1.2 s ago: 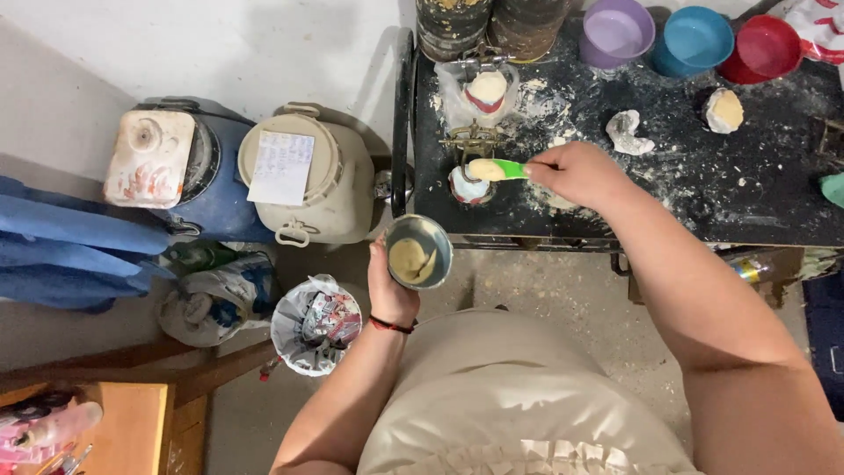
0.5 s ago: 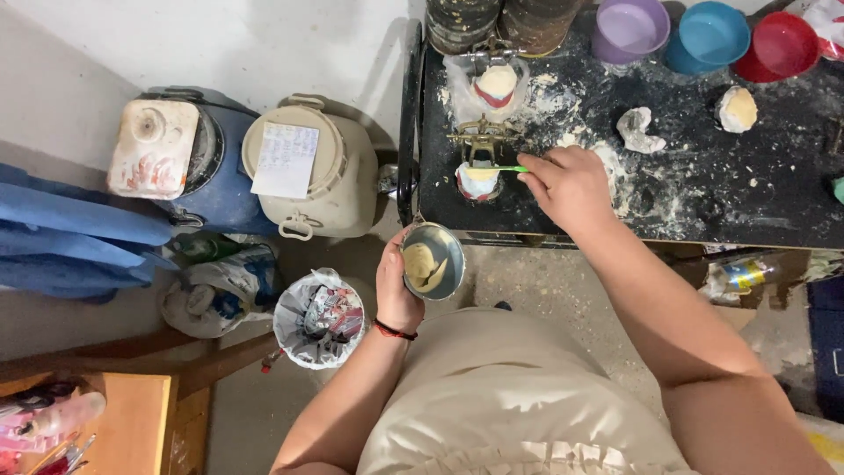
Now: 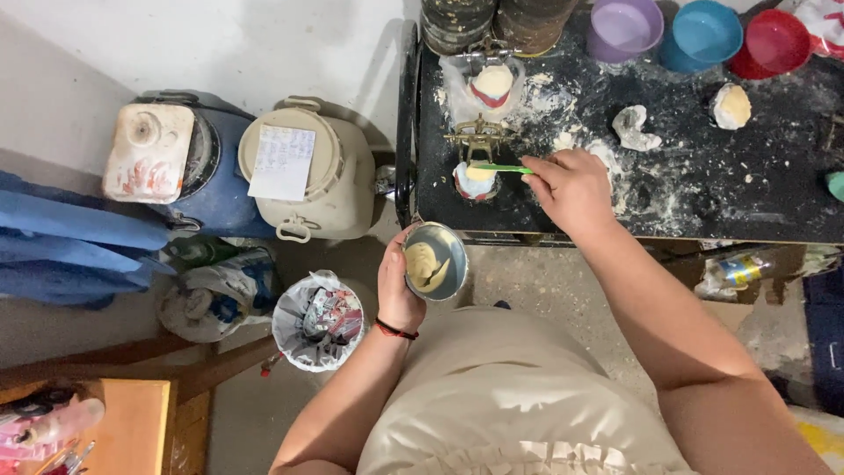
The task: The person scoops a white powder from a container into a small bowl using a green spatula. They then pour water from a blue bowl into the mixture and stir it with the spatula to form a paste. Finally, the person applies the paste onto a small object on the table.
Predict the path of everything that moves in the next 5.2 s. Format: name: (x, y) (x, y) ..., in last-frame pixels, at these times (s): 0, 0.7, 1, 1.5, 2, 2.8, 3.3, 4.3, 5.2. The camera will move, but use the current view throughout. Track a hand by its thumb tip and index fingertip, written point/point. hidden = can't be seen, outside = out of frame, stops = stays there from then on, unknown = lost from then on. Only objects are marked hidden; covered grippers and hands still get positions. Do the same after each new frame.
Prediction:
small gray mixing bowl: (434, 261) (431, 242) (443, 233) (434, 226) (440, 223) (422, 223) (418, 242) (420, 242) (426, 243)
green spatula: (521, 170) (521, 173) (485, 230) (465, 265) (487, 221) (463, 273) (512, 177) (507, 173) (528, 171)
left hand: (393, 247)/(417, 225) (388, 230)/(407, 211) (412, 224)/(423, 195) (389, 242)/(408, 195) (399, 203)/(417, 189) (400, 228)/(394, 192) (389, 234)/(391, 216) (389, 234)/(393, 215) (394, 232)/(401, 214)
right hand: (532, 172)/(526, 160) (532, 177)/(527, 165) (504, 231)/(496, 220) (474, 268)/(470, 270) (503, 227)/(493, 218) (476, 273)/(468, 271) (524, 182)/(521, 167) (515, 177)/(511, 167) (543, 176)/(540, 164)

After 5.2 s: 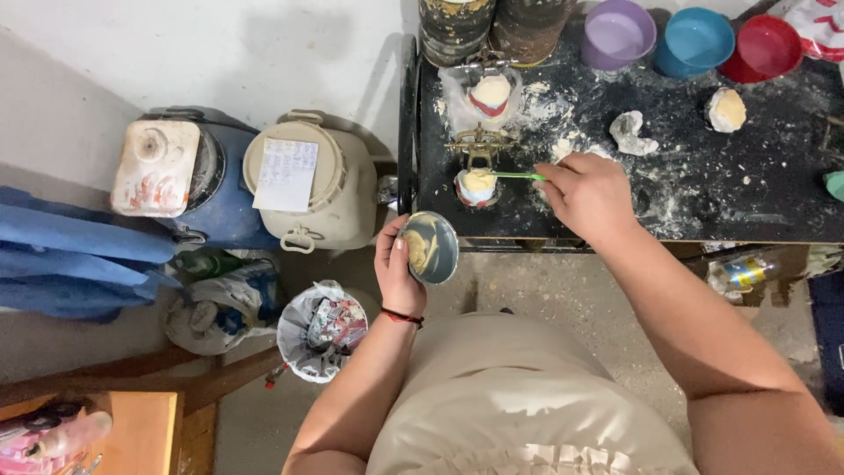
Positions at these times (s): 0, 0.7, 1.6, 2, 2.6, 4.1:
small gray mixing bowl: (430, 248) (431, 250) (424, 251) (428, 251) (432, 248) (770, 211)
green spatula: (529, 175) (532, 176) (517, 174) (523, 186) (527, 183) outside
left hand: (398, 237)/(405, 220) (399, 238)/(405, 220) (392, 242)/(399, 223) (393, 241)/(403, 223) (396, 236)/(409, 221) (752, 218)/(740, 196)
right hand: (544, 181)/(540, 169) (550, 180)/(543, 171) (525, 176)/(519, 166) (532, 188)/(526, 177) (538, 186)/(530, 173) outside/(827, 231)

